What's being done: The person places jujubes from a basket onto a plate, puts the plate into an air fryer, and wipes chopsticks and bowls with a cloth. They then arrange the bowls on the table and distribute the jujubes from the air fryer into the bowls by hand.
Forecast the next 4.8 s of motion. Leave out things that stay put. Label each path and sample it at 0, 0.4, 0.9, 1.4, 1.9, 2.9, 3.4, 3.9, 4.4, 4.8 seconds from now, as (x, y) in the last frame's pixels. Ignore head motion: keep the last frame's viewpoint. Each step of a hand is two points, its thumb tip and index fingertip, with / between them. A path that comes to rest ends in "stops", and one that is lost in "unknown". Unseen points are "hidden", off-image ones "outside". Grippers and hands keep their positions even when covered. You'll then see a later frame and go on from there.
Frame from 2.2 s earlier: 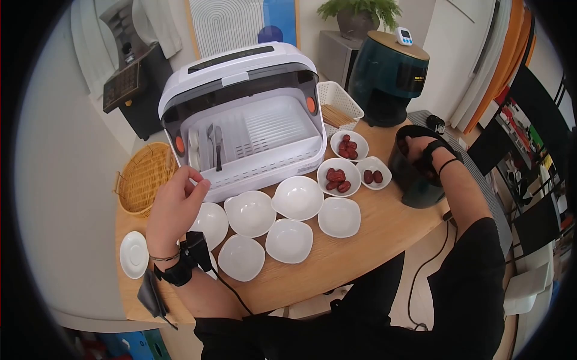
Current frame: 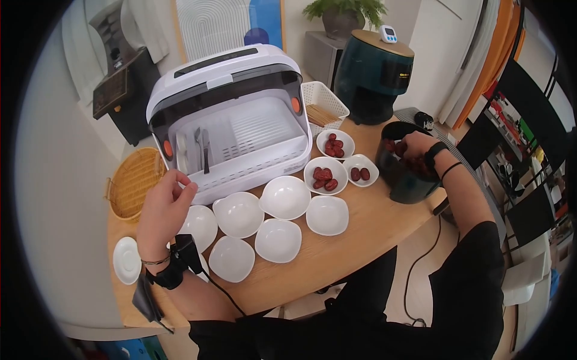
handful of red jujubes: hidden hidden hidden hidden (418, 150) (360, 166) (364, 155) (356, 167) (361, 151) (322, 218)
right hand: (407, 158)/(402, 152) (410, 159)/(407, 154) (412, 162)/(406, 157) (415, 162)/(414, 155) (420, 160)/(417, 154) (369, 167)/(365, 161) (367, 167)/(368, 162) (365, 176)/(368, 167) (361, 163)/(362, 153) (326, 230)/(325, 219)

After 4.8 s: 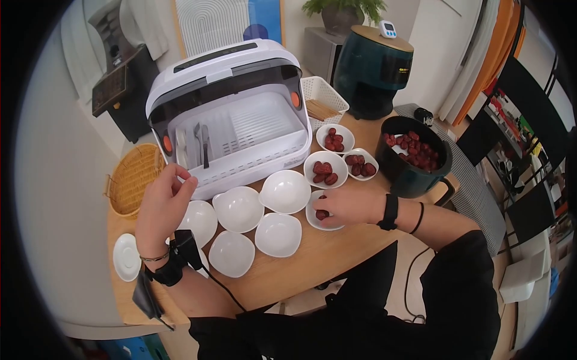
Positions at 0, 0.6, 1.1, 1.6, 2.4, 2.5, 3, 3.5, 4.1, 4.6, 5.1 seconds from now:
handful of red jujubes: hidden hidden hidden hidden hidden hidden (393, 134) (386, 138) (373, 147) (332, 202) (286, 194)
right hand: (327, 224)/(325, 213) (391, 131)/(393, 128) (394, 152)/(392, 141) (392, 149)/(384, 143) (395, 144)/(391, 148) (396, 144)/(390, 148) (393, 138)/(390, 136) (398, 147)/(392, 149) (369, 159)/(367, 150) (339, 225)/(326, 211) (297, 205)/(287, 198)

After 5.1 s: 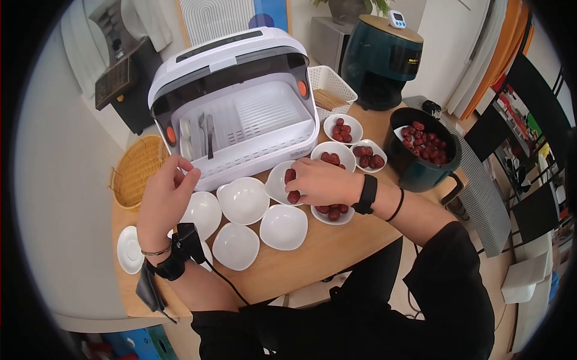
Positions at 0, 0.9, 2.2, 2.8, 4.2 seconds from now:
single red jujube: hidden hidden (325, 191) (300, 188) hidden
handful of red jujubes: hidden (406, 132) (396, 137) (405, 119) (285, 185)
left hand: (195, 173)/(188, 173) (195, 172)/(188, 173) (334, 209)/(335, 202) (251, 198)/(248, 184) (201, 286)/(196, 279)
right hand: (303, 197)/(293, 190) (410, 147)/(406, 138) (406, 148)/(403, 150) (411, 131)/(412, 126) (296, 198)/(284, 194)

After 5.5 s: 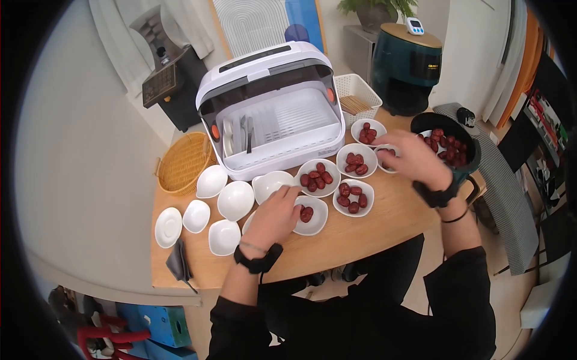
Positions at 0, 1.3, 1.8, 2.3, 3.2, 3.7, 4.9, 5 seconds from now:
handful of red jujubes: hidden (428, 141) (432, 123) (435, 100) (277, 170) (304, 211) (313, 217) (313, 217)
left hand: (297, 206)/(301, 190) (219, 232)/(215, 220) (175, 217)/(175, 212) (164, 216)/(165, 213) (163, 219)/(163, 214) stops
right hand: (383, 154)/(380, 144) (429, 155)/(428, 152) (427, 152)/(429, 153) (426, 112)/(426, 106) (267, 185)/(260, 178) (300, 219)/(288, 214) (423, 143)/(423, 139) (423, 145)/(423, 140)

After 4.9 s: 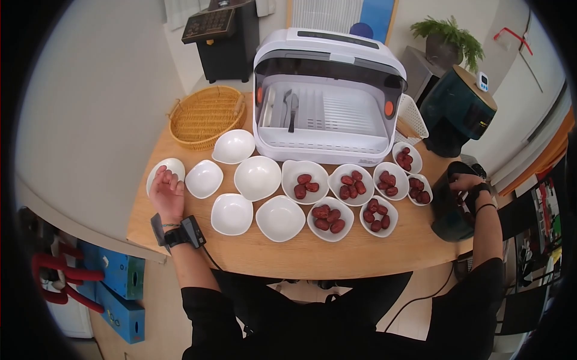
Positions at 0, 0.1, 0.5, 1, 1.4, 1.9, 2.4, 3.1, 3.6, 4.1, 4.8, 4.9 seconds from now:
handful of red jujubes: hidden hidden hidden (466, 171) (340, 181) (308, 166) (259, 183) stops
right hand: (450, 188)/(449, 183) (450, 190)/(449, 185) (455, 194)/(453, 190) (464, 185)/(461, 178) (343, 191)/(329, 181) (305, 177)/(294, 168) (291, 166)/(281, 150) (462, 197)/(464, 200) (461, 209)/(467, 210) (461, 209)/(464, 213) (460, 213)/(458, 213) (459, 211)/(458, 212)

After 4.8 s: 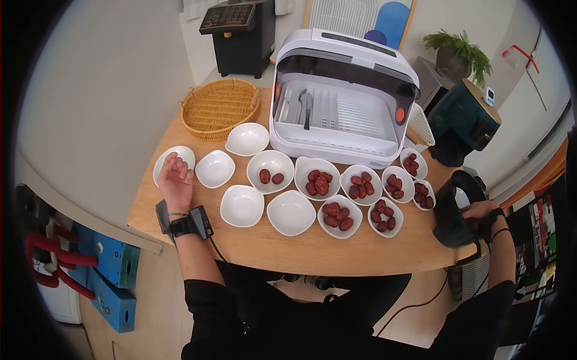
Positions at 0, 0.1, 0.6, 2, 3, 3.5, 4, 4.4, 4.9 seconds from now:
handful of red jujubes: hidden hidden hidden hidden hidden hidden hidden (466, 208) (445, 168)
right hand: (461, 220)/(459, 219) (460, 218)/(459, 219) (462, 220)/(462, 223) (466, 223)/(463, 223) (469, 223)/(462, 221) (464, 222)/(460, 218) (462, 222)/(457, 218) (462, 222)/(459, 215) (438, 180)/(438, 168)

